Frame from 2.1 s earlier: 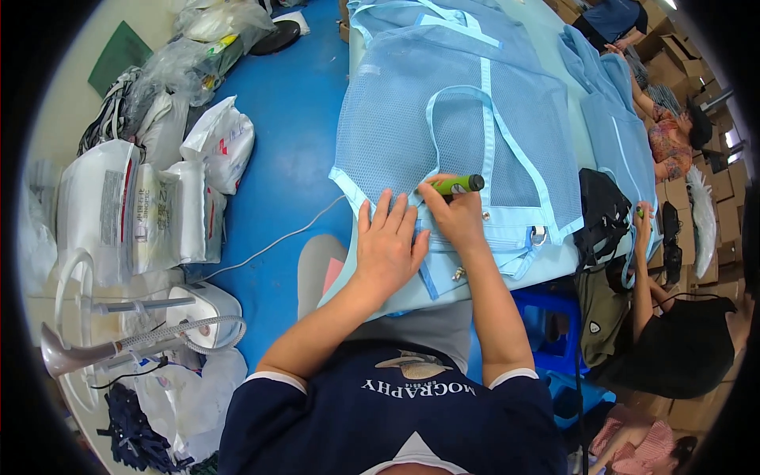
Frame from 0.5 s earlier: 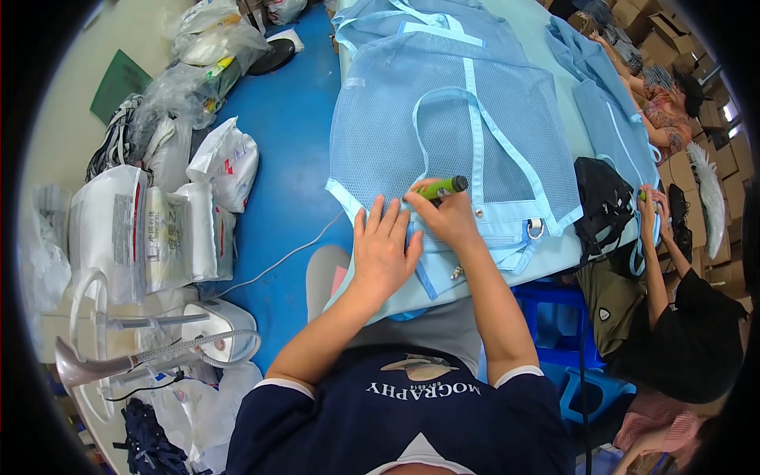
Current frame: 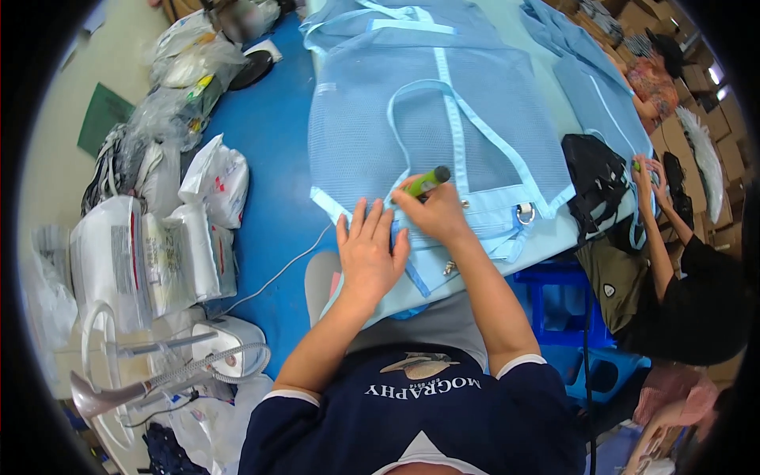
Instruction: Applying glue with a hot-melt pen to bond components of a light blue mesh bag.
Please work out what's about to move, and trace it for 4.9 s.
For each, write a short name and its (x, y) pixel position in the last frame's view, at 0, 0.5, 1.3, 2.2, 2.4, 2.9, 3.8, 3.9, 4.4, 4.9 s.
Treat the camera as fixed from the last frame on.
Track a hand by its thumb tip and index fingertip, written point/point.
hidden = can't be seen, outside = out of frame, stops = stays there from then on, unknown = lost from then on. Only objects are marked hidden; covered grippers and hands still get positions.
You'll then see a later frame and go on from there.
green hot-melt pen: (423, 184) (504, 226) (511, 261) (502, 250) (503, 249) (507, 249) (551, 267) (550, 269) (526, 259) (536, 226)
light blue mesh bag: (430, 140) (430, 140) (436, 130) (440, 128) (436, 128) (451, 127) (463, 125) (463, 127) (465, 137) (466, 116)
left hand: (402, 232)/(391, 210) (404, 242)/(387, 209) (403, 127)/(395, 114) (448, 155)/(467, 110) (462, 144)/(496, 127) (458, 252)/(481, 228) (469, 192)/(460, 189) (462, 202)/(457, 198) (461, 283)/(468, 270) (481, 207)/(475, 202)
right hand: (397, 194)/(402, 192) (490, 201)/(501, 180) (496, 247)/(519, 231) (488, 244)/(514, 226) (491, 244)/(515, 226) (494, 235)/(512, 219) (539, 247)/(558, 238) (540, 248)/(558, 239) (510, 241)/(526, 230) (526, 210)/(543, 199)

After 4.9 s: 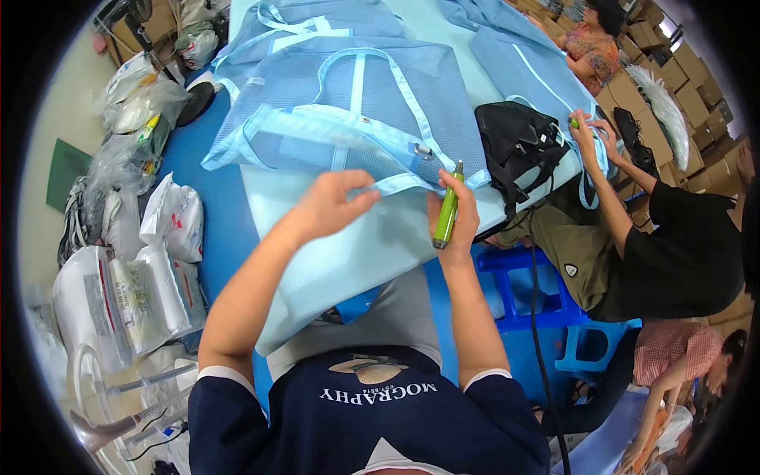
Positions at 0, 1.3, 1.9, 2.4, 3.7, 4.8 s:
green hot-melt pen: (449, 208) (454, 230) (446, 239) (445, 237) (441, 246) (437, 247)
light blue mesh bag: (354, 113) (348, 132) stops
left hand: (376, 200)/(372, 196) (393, 268)/(404, 248) (392, 284)/(403, 267) stops
right hand: (437, 193)/(449, 177) (443, 214)/(430, 221) (420, 231)/(419, 234) (418, 230)/(419, 231) (415, 245)/(420, 235) (413, 243)/(417, 236)

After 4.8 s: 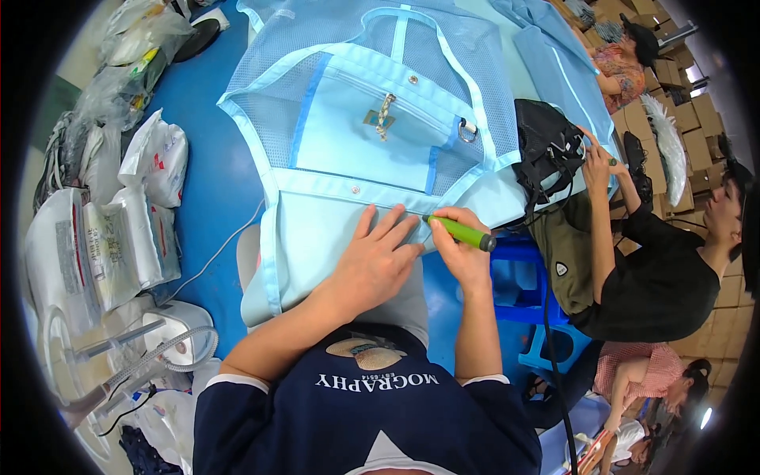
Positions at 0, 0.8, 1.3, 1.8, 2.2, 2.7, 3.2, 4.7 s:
green hot-melt pen: (461, 232) (461, 232) (463, 220) (468, 228) (470, 227) (477, 227) (469, 241) (467, 240)
right hand: (436, 223)/(441, 216) (436, 225)/(441, 218) (435, 217)/(439, 211) (443, 221)/(444, 216) (442, 219)/(445, 213) (456, 224)/(465, 218) (449, 238)/(460, 227) (449, 235)/(461, 225)

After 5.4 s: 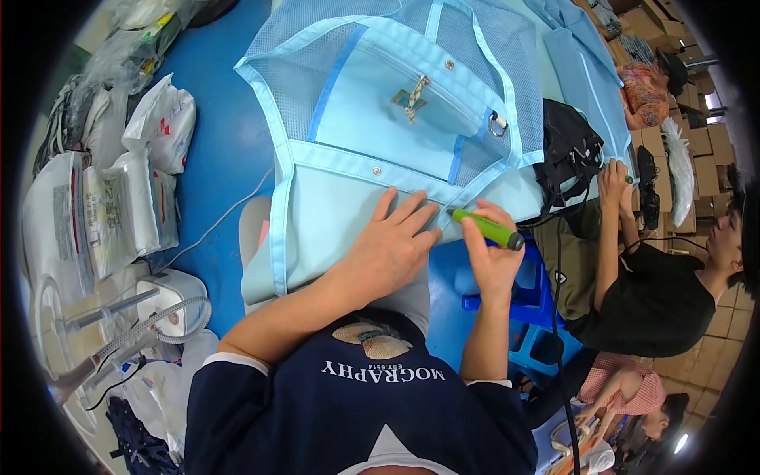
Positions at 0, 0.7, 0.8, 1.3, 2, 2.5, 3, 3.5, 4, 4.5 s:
green hot-melt pen: (487, 228) (483, 212) (485, 216) (486, 210) (494, 222) (490, 226) (486, 230) (483, 227) (485, 237) (489, 227)
right hand: (466, 221)/(479, 212) (462, 205)/(473, 202) (461, 206)/(472, 204) (464, 205)/(474, 201) (471, 216)/(478, 211) (468, 219)/(478, 212) (466, 220)/(474, 214) (464, 219)/(473, 213) (471, 232)/(477, 218) (465, 211)/(467, 214)

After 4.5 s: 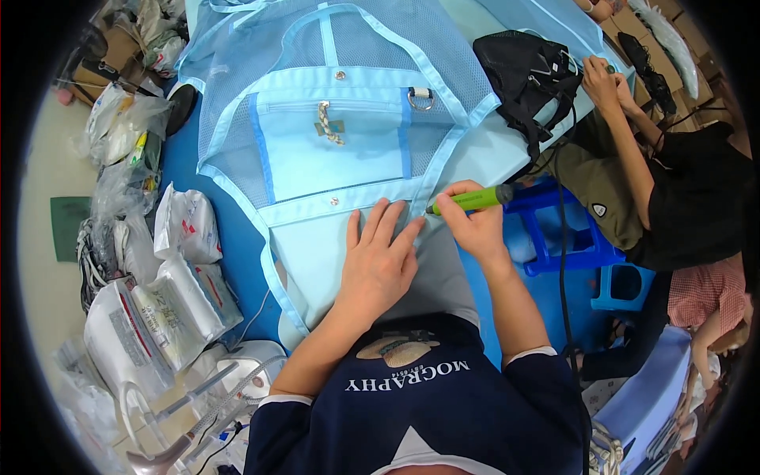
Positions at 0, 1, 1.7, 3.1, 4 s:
green hot-melt pen: (471, 201) (463, 197) (464, 183) (469, 190) (456, 190)
left hand: (408, 251)/(421, 220) (406, 251)/(420, 224) (406, 251)/(418, 227) (406, 250)/(418, 227) (339, 284)/(342, 278)
right hand: (439, 198)/(444, 199) (431, 197)/(437, 197) (432, 189)/(438, 192) (433, 194)/(439, 193) (421, 199)/(427, 193)

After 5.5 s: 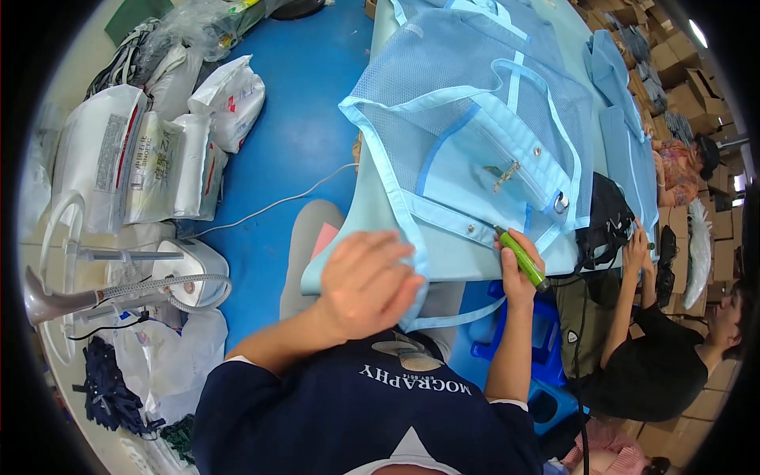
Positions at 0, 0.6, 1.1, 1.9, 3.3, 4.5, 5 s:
green hot-melt pen: (521, 258) (447, 183) (438, 175) (441, 179) (440, 187) (446, 183) (454, 202)
light blue mesh bag: (493, 137) (485, 124) (474, 120) (474, 120) (474, 120) (475, 124) (477, 129)
left hand: (426, 287)/(413, 273) (432, 267)/(433, 241) (430, 265)/(429, 236) (428, 264)/(428, 241) (429, 265)/(430, 243) (441, 276)/(448, 255) (419, 268)/(417, 236)
right hand: (505, 247)/(510, 229) (417, 186)/(417, 179) (406, 181)/(410, 181) (410, 184)/(413, 183) (410, 196)/(409, 190) (419, 190)/(417, 183) (423, 206)/(422, 198)

